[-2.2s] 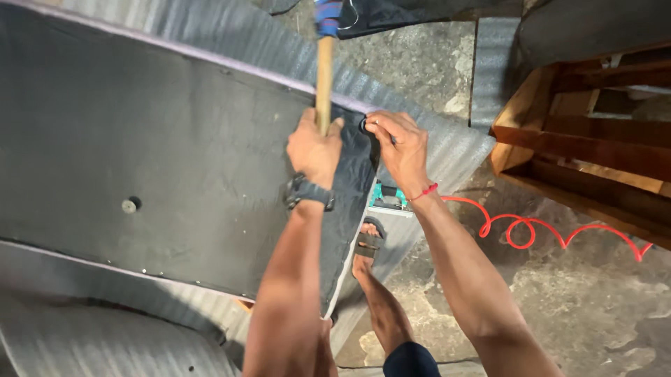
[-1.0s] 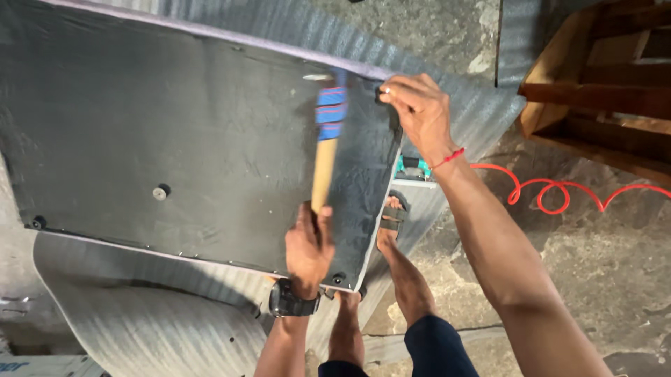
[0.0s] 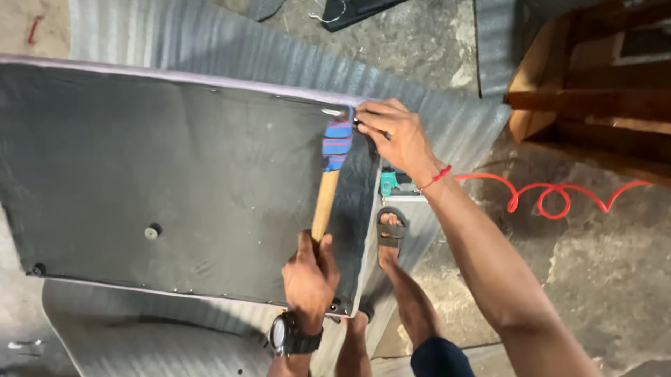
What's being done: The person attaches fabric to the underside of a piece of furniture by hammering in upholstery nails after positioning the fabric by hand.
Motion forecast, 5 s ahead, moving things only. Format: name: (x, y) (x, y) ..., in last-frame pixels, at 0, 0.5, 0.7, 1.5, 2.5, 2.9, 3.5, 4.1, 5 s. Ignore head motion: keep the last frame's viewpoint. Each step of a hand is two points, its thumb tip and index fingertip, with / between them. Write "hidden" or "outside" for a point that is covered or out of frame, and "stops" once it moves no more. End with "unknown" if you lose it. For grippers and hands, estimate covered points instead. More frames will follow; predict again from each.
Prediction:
hammer with blue-wrapped wooden handle: (329, 186) (311, 251) (327, 187) (306, 208) (288, 354) (287, 350) (177, 354) (186, 312) (173, 306)
round black furniture foot: (153, 231) (153, 231) (153, 231) (153, 231) (153, 231) (153, 231) (153, 231) (92, 168) outside
left hand: (330, 231)/(319, 228) (330, 250)/(322, 247) (327, 234)/(320, 235) (314, 260)/(309, 265) (297, 369)/outside (298, 361)/(305, 368) (208, 364)/(208, 359) (214, 316)/(217, 316) (187, 303)/(196, 304)
right hand: (363, 123)/(358, 111) (387, 117)/(386, 91) (386, 117)/(384, 94) (384, 123)/(387, 96) (294, 271)/(295, 267) (295, 275)/(299, 270) (161, 317)/(152, 322) (59, 92)/outside (5, 65)/outside

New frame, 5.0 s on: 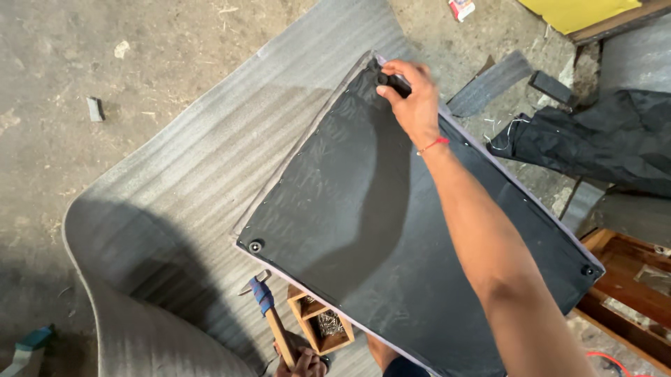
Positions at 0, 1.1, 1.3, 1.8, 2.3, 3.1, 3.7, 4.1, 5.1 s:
hammer with blue-wrapped wooden handle: (276, 326) (327, 164) (300, 142) (262, 140) (261, 141) (261, 140) (264, 140) (346, 125) (350, 113)
small metal nail: hidden (367, 208) (401, 135) (390, 73) (390, 72) (387, 69) (390, 65) hidden hidden
left hand: (296, 330)/(302, 334) (362, 208)/(354, 204) (321, 184)/(301, 188) (286, 178)/(268, 180) (288, 177)/(269, 181) (288, 176)/(269, 180) (288, 176)/(269, 182) (335, 168)/(324, 172) (344, 157)/(330, 162)
right hand: (381, 88)/(389, 63) (369, 214)/(363, 196) (396, 130)/(395, 124) (396, 72)/(397, 68) (395, 72)/(395, 70) (393, 74)/(394, 69) (388, 73)/(389, 68) (387, 77)/(389, 70) (386, 82)/(384, 75)

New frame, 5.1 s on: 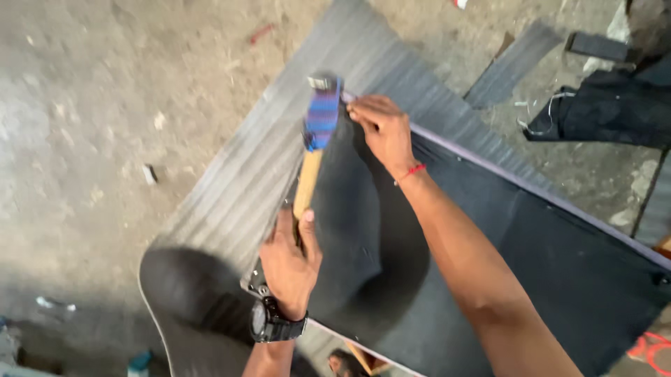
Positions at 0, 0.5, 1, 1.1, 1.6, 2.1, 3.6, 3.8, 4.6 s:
hammer with blue-wrapped wooden handle: (310, 168) (328, 173) (325, 160) (312, 140) (310, 200) (303, 198) (278, 174) (310, 172) (323, 186)
left hand: (308, 213)/(301, 217) (324, 219)/(311, 220) (320, 195)/(307, 197) (312, 189)/(304, 190) (318, 232)/(305, 233) (314, 245)/(300, 242) (306, 220)/(300, 220) (309, 210)/(299, 221) (322, 220)/(306, 231)
right hand: (358, 118)/(353, 112) (359, 127)/(354, 123) (455, 118)/(461, 119) (454, 123)/(456, 126) (450, 125)/(456, 136) (447, 127)/(454, 143) (449, 118)/(459, 132) (447, 125)/(457, 140) (448, 124)/(458, 137)

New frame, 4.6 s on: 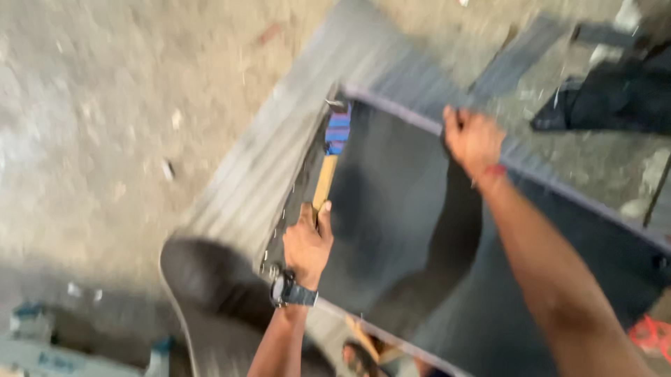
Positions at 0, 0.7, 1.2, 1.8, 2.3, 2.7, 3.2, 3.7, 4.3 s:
hammer with blue-wrapped wooden handle: (327, 172) outside outside outside outside (262, 351) (223, 334) (243, 326) (227, 332)
few metal nails: hidden hidden hidden (377, 357) (331, 359) (303, 271) (296, 276) (290, 275) hidden
left hand: (326, 204)/(311, 214) outside outside outside outside (265, 367)/outside (225, 353)/(226, 359) (235, 348)/(238, 356) (218, 361)/(216, 352)
right hand: (446, 116)/(457, 128) outside/(380, 373) (383, 321)/(387, 318) (379, 354)/(378, 351) (335, 369)/(326, 359) (305, 273)/(301, 273) (290, 273)/(292, 274) (292, 271)/(284, 272) (284, 274)/(278, 271)

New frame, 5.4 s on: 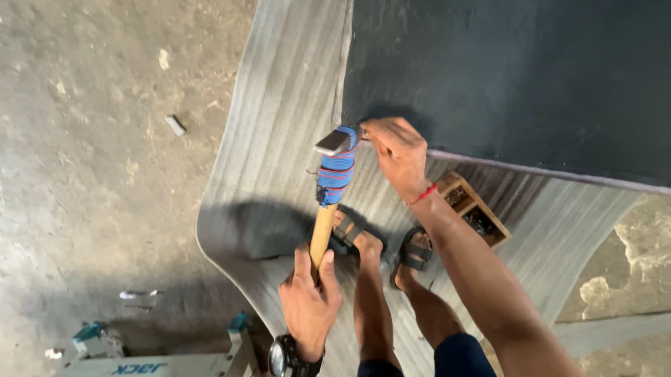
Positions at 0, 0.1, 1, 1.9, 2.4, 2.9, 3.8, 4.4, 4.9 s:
hammer with blue-wrapped wooden handle: (324, 222) (330, 218) (331, 216) (331, 240) (322, 224) (259, 271) (72, 139) outside hidden
left hand: (328, 253)/(316, 255) (332, 252)/(319, 247) (334, 244)/(318, 247) (338, 265)/(324, 257) (325, 256)/(314, 262) (279, 303)/(276, 305) (67, 198)/(73, 223) outside unknown
right hand: (372, 132)/(366, 125) (373, 132)/(365, 123) (373, 136)/(365, 129) (381, 141)/(367, 130) (375, 137)/(365, 132) (403, 125)/(401, 123) unknown

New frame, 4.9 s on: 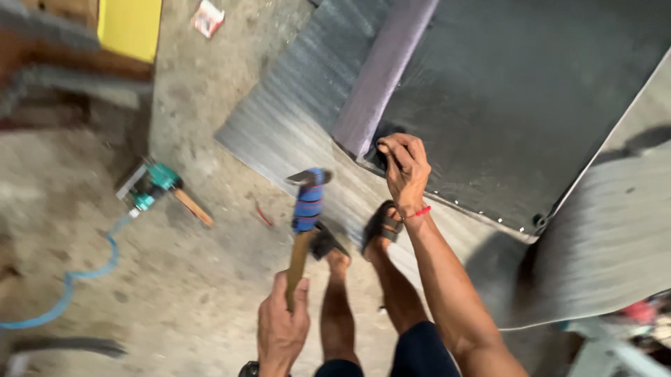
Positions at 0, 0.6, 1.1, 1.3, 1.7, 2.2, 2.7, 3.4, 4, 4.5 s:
hammer with blue-wrapped wooden handle: (300, 249) (352, 206) (353, 207) (351, 230) (355, 212) (341, 227) (355, 210) (261, 245) (255, 39) outside
few metal nails: (390, 146) hidden hidden hidden hidden hidden hidden (423, 144) hidden hidden
left hand: (303, 280)/(298, 277) (346, 239)/(339, 238) (344, 243)/(336, 242) (354, 254)/(345, 245) (351, 244)/(342, 244) (349, 252)/(341, 248) (351, 243)/(340, 245) (274, 279)/(267, 288) unknown
right hand: (383, 146)/(385, 142) (388, 153)/(391, 143) (389, 153)/(390, 144) (389, 152)/(393, 142) (390, 151)/(391, 142) (391, 152)/(390, 146) (390, 153)/(388, 145) (412, 149)/(415, 147) (392, 145)/(392, 133) outside

